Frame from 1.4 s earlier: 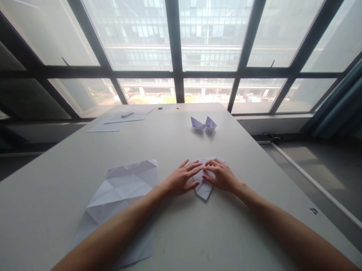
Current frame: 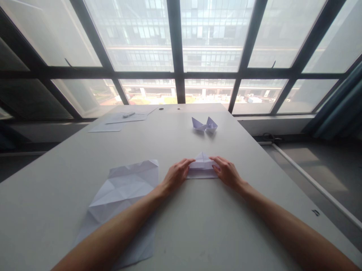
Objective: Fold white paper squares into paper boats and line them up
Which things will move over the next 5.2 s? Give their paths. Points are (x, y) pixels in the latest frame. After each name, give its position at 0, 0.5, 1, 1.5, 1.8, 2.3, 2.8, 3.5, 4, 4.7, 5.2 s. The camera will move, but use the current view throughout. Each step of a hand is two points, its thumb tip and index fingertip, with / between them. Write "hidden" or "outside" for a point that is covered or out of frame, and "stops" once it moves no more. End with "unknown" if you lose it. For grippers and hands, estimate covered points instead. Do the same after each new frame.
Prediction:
left hand: (189, 167)/(197, 161) (189, 169)/(199, 165) (200, 181)/(205, 168) (200, 182)/(204, 168) unknown
right hand: (215, 166)/(208, 159) (214, 166)/(208, 161) (207, 174)/(201, 169) (206, 174)/(203, 169) (207, 172)/(205, 169) (215, 166)/(209, 165) (213, 170)/(205, 169) (211, 169)/(205, 170) (208, 174)/(203, 169) stops

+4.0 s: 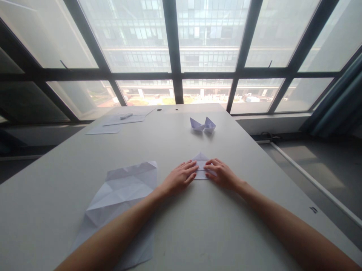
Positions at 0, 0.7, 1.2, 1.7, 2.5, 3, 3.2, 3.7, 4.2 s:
left hand: (196, 176)/(200, 168) (195, 177)/(197, 163) (195, 177)/(198, 165) (188, 166)/(196, 164) (198, 179)/(201, 167) stops
right hand: (207, 174)/(202, 170) (207, 176)/(202, 168) (207, 175)/(203, 169) (212, 166)/(206, 166) (208, 169)/(207, 171) (211, 165)/(215, 164) (212, 166)/(214, 165) (212, 166)/(215, 165) (214, 166)/(212, 161)

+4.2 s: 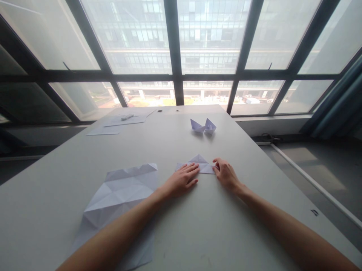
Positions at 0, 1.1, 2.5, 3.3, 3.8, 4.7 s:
white paper folded into a hat shape: (200, 166) (200, 160) (201, 163) (201, 164) (202, 163) (203, 158)
left hand: (197, 181)/(202, 169) (186, 166)/(184, 162) (188, 169)/(187, 171) (189, 169)/(191, 164) (190, 170)/(189, 167) (188, 166)/(187, 163)
right hand: (214, 167)/(212, 163) (218, 162)/(217, 161) (219, 162)/(217, 162) (218, 162)/(217, 161) (219, 161)/(218, 161) (219, 158)/(220, 159)

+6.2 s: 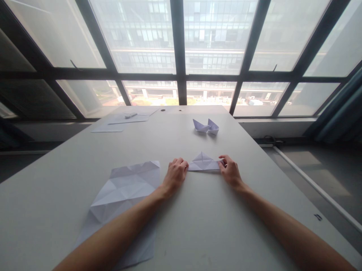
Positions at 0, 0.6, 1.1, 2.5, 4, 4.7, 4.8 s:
white paper folded into a hat shape: (203, 163) (203, 163) (203, 163) (202, 164) (203, 165) (198, 171) (199, 173)
left hand: (187, 167)/(190, 169) (191, 172)/(196, 170) (191, 172)/(197, 170) (191, 171)/(195, 169) (191, 171)/(195, 170) (197, 177)/(203, 167) (199, 180)/(204, 169)
right hand: (220, 162)/(218, 159) (220, 162)/(218, 161) (219, 162)/(218, 164) (218, 164)/(219, 166) (218, 167)/(225, 173) (209, 173)/(208, 163) (209, 173)/(208, 163)

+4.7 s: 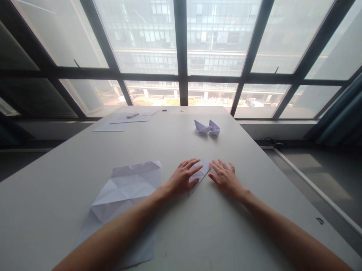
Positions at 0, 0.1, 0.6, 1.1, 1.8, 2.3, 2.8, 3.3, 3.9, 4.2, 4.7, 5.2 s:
white paper folded into a hat shape: (199, 172) (200, 174) (201, 176) (201, 175) (201, 175) (203, 169) (202, 166) (201, 165) (202, 164) (204, 164) (203, 164) (201, 170)
left hand: (198, 178)/(204, 168) (199, 181)/(205, 170) (200, 185)/(205, 172) (200, 186)/(206, 173) (201, 185)/(203, 168) (197, 176)/(201, 169) (196, 175)/(196, 166) (195, 171)/(195, 164) (194, 168)/(194, 165) (195, 167)/(195, 166) (197, 170)/(195, 155) (187, 161)/(190, 158)
right hand: (210, 174)/(209, 164) (210, 174)/(208, 164) (208, 174)/(208, 161) (210, 171)/(211, 161) (208, 176)/(206, 164) (209, 174)/(211, 162) (212, 171)/(211, 165) (216, 170)/(211, 164) (216, 169)/(212, 162) (219, 167)/(214, 161) (216, 167)/(212, 156) (205, 185)/(197, 172)

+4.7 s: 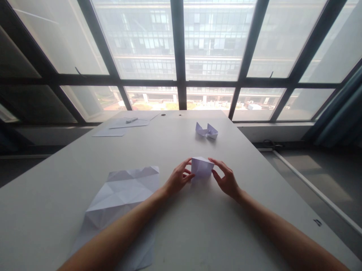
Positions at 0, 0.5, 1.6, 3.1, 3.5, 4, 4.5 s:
white paper folded into a hat shape: (201, 168) (200, 174) (199, 181) (200, 179) stops
left hand: (195, 174)/(193, 159) (185, 165)/(188, 162) (200, 191)/(201, 169) (195, 180)/(201, 174) (197, 180)/(200, 182) (197, 182)/(202, 182) (199, 189)/(205, 188)
right hand: (214, 170)/(209, 160) (204, 189)/(195, 176) (203, 187)/(197, 171) (207, 182)/(200, 171) (207, 181)/(202, 171) (205, 179)/(202, 172) (207, 182)/(202, 172)

